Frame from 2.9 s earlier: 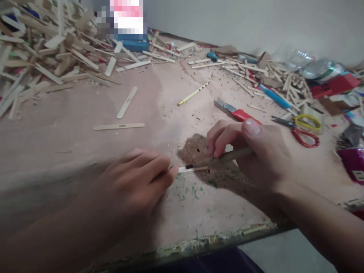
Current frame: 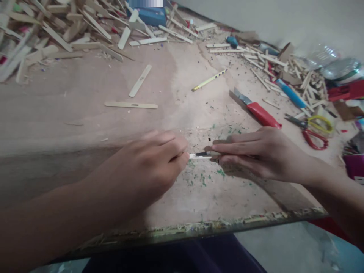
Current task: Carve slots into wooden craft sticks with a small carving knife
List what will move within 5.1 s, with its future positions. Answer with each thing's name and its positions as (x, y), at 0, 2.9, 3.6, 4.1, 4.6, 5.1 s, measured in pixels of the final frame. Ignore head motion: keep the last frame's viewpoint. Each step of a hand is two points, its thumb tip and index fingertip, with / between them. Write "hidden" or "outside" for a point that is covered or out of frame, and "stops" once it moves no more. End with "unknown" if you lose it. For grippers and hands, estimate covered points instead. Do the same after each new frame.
small wooden-handled carving knife: (221, 155) (216, 161) (213, 162) (210, 163) (215, 164) (227, 155)
wooden craft stick: (196, 157) (190, 159) stops
left hand: (173, 158)/(185, 162) (157, 150)/(168, 166) (168, 147)/(174, 163) (160, 152)/(166, 172) (150, 176)/(160, 186) (154, 164)/(171, 168)
right hand: (222, 162)/(205, 153) (214, 162)/(214, 174) unknown

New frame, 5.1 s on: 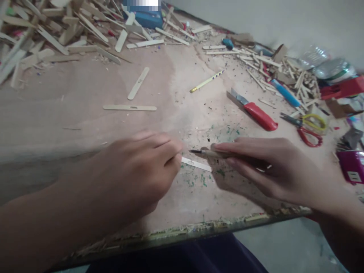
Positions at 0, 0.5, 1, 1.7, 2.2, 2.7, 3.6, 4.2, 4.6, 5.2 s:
small wooden-handled carving knife: (226, 155) (278, 119) (231, 153) (227, 155) (223, 152) (230, 149) (252, 162) (232, 151) (231, 152) (228, 158)
left hand: (155, 166)/(171, 170) (166, 155)/(172, 176) (153, 160)/(164, 182) (162, 160)/(169, 179) (164, 157)/(172, 178) (162, 159)/(167, 180) (157, 159)/(167, 180) (159, 160)/(170, 179) (160, 159)/(169, 181) (162, 158)/(170, 180)
right hand: (227, 157)/(214, 155) (247, 113)/(264, 145) unknown

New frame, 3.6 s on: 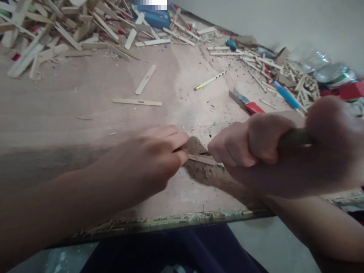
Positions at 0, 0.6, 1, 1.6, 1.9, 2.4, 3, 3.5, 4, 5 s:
small wooden-handled carving knife: (250, 145) (234, 140) (232, 141) (230, 145) (228, 143) (247, 146) (217, 158) (224, 160) (222, 154) (220, 153)
wooden craft stick: (197, 158) (194, 158) (194, 158) (195, 158) (195, 158) (196, 160) (192, 157) (190, 154) (191, 153) (194, 152)
left hand: (161, 151)/(170, 172) (163, 152)/(173, 171) (164, 151)/(172, 172) (166, 150)/(173, 171) (165, 152)/(174, 172) (160, 155)/(178, 163) (184, 152)/(184, 160) (187, 164)/(193, 145) (191, 161)/(194, 142) (191, 162)/(195, 141)

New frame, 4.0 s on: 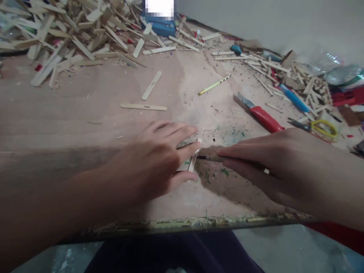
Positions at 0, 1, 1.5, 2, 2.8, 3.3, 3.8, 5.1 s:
right hand: (222, 157)/(213, 169) (222, 156)/(227, 173) (224, 152)/(230, 175) (220, 154)/(228, 174) (222, 157)/(214, 169) (227, 156)/(222, 175) unknown

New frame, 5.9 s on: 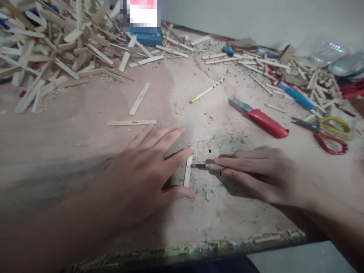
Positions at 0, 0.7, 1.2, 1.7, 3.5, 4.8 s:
wooden craft stick: (188, 168) (195, 175) (195, 171) (194, 170) hidden (196, 172)
left hand: (193, 186)/(190, 152) (171, 164)/(185, 170) (172, 168)/(186, 172) (181, 171)/(185, 176) unknown

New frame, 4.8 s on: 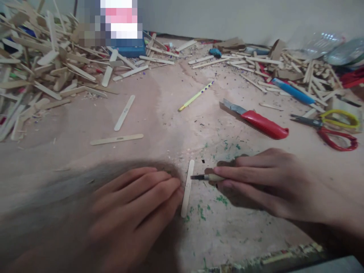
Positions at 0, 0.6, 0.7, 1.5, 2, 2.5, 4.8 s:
small wooden-handled carving knife: (222, 178) (221, 179) (221, 180) (222, 183) (218, 187) hidden hidden
wooden craft stick: (188, 187) (187, 188) (188, 188) (181, 190) (181, 192) (184, 188) (189, 193)
left hand: (163, 199)/(186, 195) (157, 190)/(189, 183) (160, 191)/(191, 182) (175, 197)/(174, 190) (179, 201)/(180, 171) (188, 203)/(181, 166) (190, 211)/(188, 168)
right hand: (224, 180)/(207, 175) (222, 182)/(207, 178) (222, 184)/(207, 179) (225, 185)/(209, 182) (221, 192)/(204, 185) unknown

